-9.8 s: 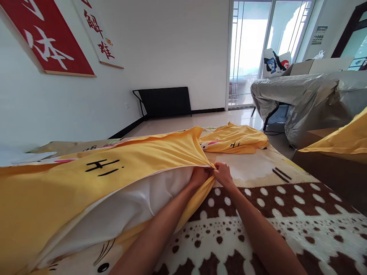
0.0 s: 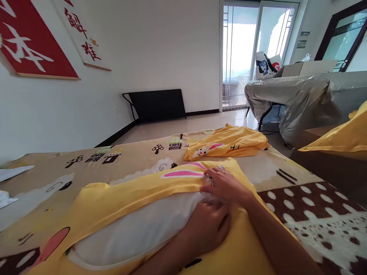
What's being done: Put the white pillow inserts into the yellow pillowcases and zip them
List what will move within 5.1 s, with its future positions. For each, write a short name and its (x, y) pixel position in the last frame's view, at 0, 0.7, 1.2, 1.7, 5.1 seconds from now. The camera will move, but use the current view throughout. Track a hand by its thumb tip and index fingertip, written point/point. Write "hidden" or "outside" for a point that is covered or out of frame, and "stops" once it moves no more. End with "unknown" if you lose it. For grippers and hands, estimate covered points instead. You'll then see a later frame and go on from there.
yellow pillowcase with rabbit print: (155, 206) (152, 202) (154, 195) (160, 196) (160, 200)
white pillow insert: (143, 229) (142, 230) (149, 222) (160, 217) (150, 231)
left hand: (229, 217)/(226, 221) (223, 209)/(223, 216) (231, 212)/(227, 208) (225, 183)/(227, 198) (228, 181)/(226, 180)
right hand: (203, 188)/(204, 177) (226, 179)/(214, 172) (233, 169)/(223, 164) (237, 169)/(225, 161) (234, 166)/(225, 163)

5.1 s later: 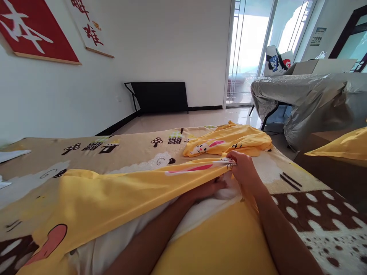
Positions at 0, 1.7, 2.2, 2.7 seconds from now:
left hand: (227, 183)/(225, 181) (224, 171)/(227, 169) (225, 173)/(230, 169) (225, 174)/(230, 172)

